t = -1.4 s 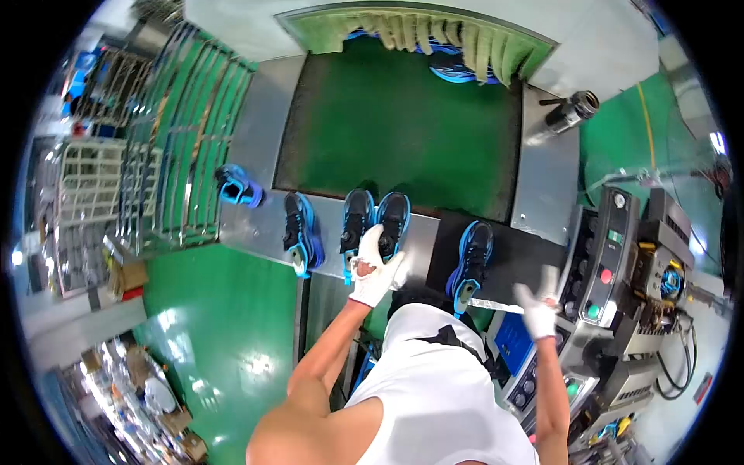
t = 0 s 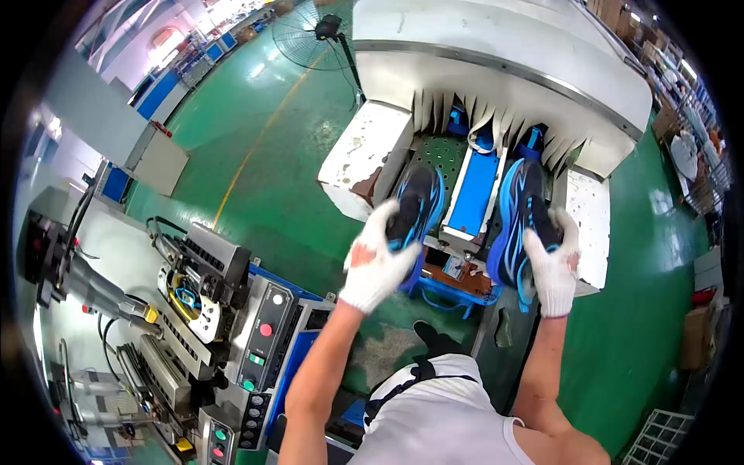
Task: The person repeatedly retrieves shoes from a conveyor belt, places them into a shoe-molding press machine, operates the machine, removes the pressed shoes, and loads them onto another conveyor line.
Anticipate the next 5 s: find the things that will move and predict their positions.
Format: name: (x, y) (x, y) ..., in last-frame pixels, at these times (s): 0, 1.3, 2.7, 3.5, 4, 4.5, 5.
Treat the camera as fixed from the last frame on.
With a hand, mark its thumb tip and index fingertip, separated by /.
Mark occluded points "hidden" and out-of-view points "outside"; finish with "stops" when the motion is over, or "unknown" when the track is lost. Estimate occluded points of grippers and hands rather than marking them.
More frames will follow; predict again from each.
black and blue sneaker: (416, 215) hidden (413, 132) stops
black and blue sneaker: (522, 227) hidden (468, 189) stops
black and blue sneaker: hidden outside (210, 376) (216, 299) (184, 284) (180, 277) (176, 270)
black and blue sneaker: (186, 296) (186, 296) (186, 296) (181, 281) (257, 425) outside outside
left hand: (416, 247)/(390, 206) outside (181, 376)/(166, 369) (165, 284)/(162, 287) (246, 434)/(237, 434) outside outside
right hand: (529, 236)/(554, 213) (339, 371)/(337, 356) (245, 369)/(240, 358) (251, 306)/(256, 291) (191, 283)/(194, 274) (192, 348)/(176, 335) (269, 379)/(237, 377)

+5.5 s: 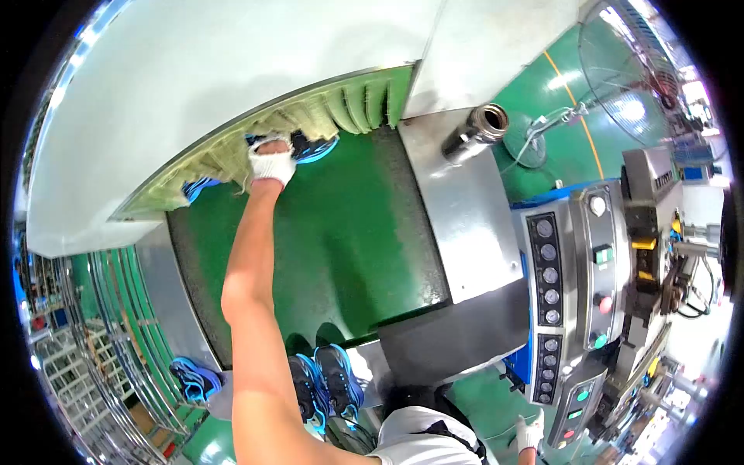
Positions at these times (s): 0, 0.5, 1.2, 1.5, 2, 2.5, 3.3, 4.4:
black and blue sneaker: (300, 148) (382, 319) (620, 393) (646, 394) (614, 384) (625, 387) (650, 232) (654, 237)
black and blue sneaker: (668, 240) (668, 240) (668, 240) (668, 240) (668, 240) (655, 236) (495, 348) (458, 344)
left hand: (290, 164)/(283, 140) (374, 326)/(356, 296) (614, 380)/(632, 359) (653, 351)/(666, 334) (658, 274)/(667, 260) (661, 236)/(666, 218) (487, 364)/(474, 346) (464, 361)/(444, 352)
right hand: (519, 419)/(543, 408) (499, 404)/(511, 388) (608, 417)/(609, 385) (630, 419)/(637, 389) (603, 406)/(601, 387) (612, 412)/(613, 395) (642, 219)/(642, 219) (649, 206)/(647, 205)

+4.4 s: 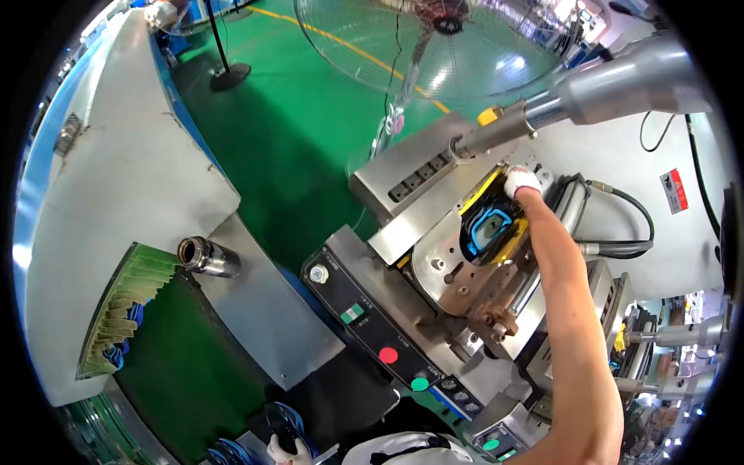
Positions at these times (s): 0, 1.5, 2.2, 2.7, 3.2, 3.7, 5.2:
black and blue sneaker: (235, 453) (235, 453) (235, 453) (233, 459) outside outside hidden
black and blue sneaker: (287, 428) (281, 429) (285, 450) (287, 453) outside outside hidden
left hand: (299, 441)/(276, 436) (296, 442)/(277, 435) outside outside outside outside (165, 407)/(152, 401)
right hand: (510, 177)/(509, 177) (462, 292)/(488, 253) outside/(345, 439) (291, 459)/(300, 447) outside outside (399, 462)/(406, 452)

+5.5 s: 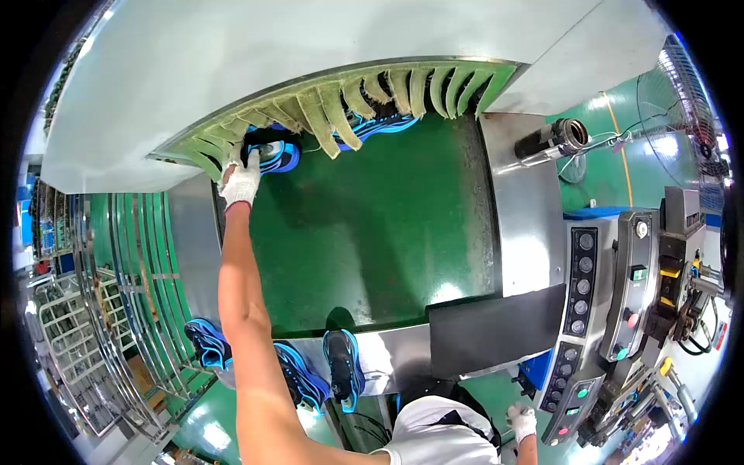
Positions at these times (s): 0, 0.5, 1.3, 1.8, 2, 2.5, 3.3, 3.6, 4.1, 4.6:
black and blue sneaker: (628, 399) (628, 399) (628, 399) (627, 390) (634, 407) (569, 397) (443, 355) (381, 351) stops
black and blue sneaker: (267, 157) (375, 277) (570, 457) outside (581, 462) (632, 387) (632, 402) stops
black and blue sneaker: (378, 123) (378, 123) (378, 123) (378, 123) (378, 123) (378, 123) (378, 123) (378, 123) (412, 121) (394, 193)
left hand: (254, 153)/(237, 145) (363, 286)/(364, 274) (627, 425)/(639, 411) (632, 399)/(641, 387) (642, 412)/(651, 397) (580, 417)/(595, 398) (455, 385)/(441, 374) (392, 379)/(376, 368) (423, 137)/(421, 110) (416, 208)/(417, 175)
right hand: (509, 410)/(514, 408) (486, 378)/(500, 348) outside outside outside (635, 387)/(630, 391) (632, 395)/(639, 395) (571, 376)/(598, 368) (559, 395)/(583, 387) (513, 419)/(523, 414)

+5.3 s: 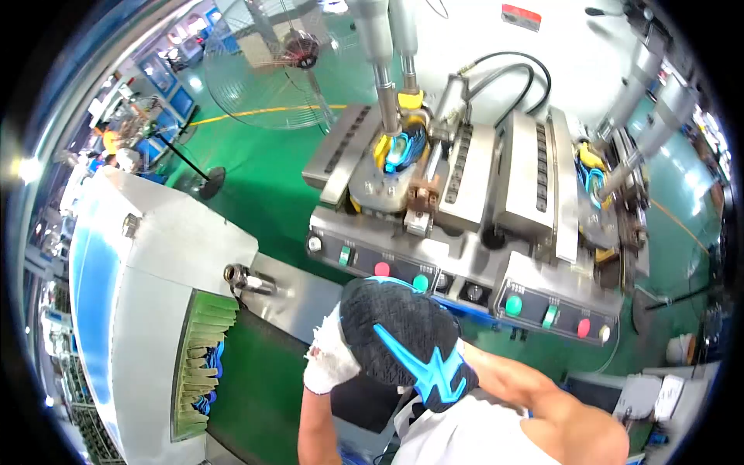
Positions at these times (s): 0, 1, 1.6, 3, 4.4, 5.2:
black and blue sneaker: (403, 149) (396, 127) (339, 359) (347, 428) stops
black and blue sneaker: (405, 341) (492, 249) (408, 143) (405, 134) stops
black and blue sneaker: (203, 403) (203, 403) (203, 403) (203, 403) (461, 379) (622, 336)
left hand: (368, 349)/(356, 312) (393, 126)/(373, 110) (335, 366)/(315, 367) (232, 409)/(221, 410) (465, 354)/(472, 337) (560, 301)/(564, 282)
right hand: (414, 338)/(391, 347) (515, 274)/(504, 266) (403, 148)/(406, 144) (429, 341)/(426, 308) (465, 383)/(469, 360) (613, 369)/(610, 344)

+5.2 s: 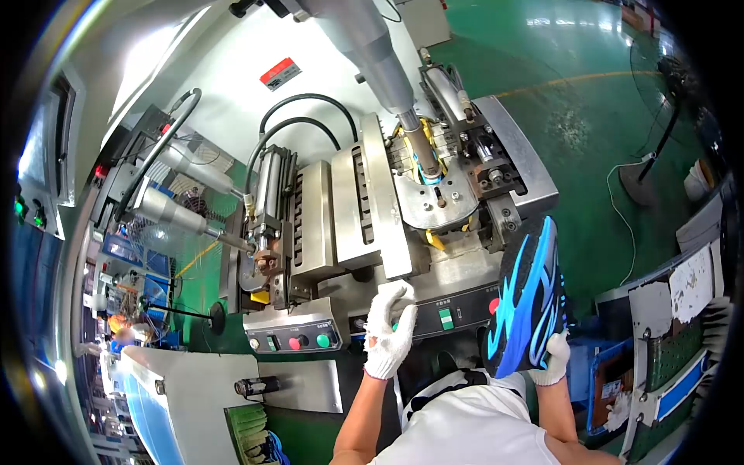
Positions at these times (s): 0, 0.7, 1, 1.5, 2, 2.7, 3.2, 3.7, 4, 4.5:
black and blue sneaker: (425, 166) (425, 166) (425, 166) (425, 166) (440, 182) (391, 266) (356, 431) (358, 434) (350, 440) (353, 439)
black and blue sneaker: (527, 300) (509, 294) (504, 291) (512, 291) (532, 312) (453, 206) (432, 182) (407, 212) stops
left hand: (411, 310)/(400, 290) (388, 343)/(379, 328) (388, 332)/(378, 314) (412, 214)/(390, 195) (442, 181)/(431, 179) (372, 299)/(365, 277) (358, 443)/(345, 444) (376, 433)/(365, 446) (372, 441)/(361, 450) outside
right hand: (548, 339)/(540, 301) (519, 330)/(518, 305) (512, 329)/(511, 306) (522, 330)/(527, 316) (535, 347)/(537, 353) (467, 231)/(475, 223) (423, 181)/(438, 173) (384, 313)/(373, 280) (410, 351)/(380, 327) (362, 445)/(357, 427)

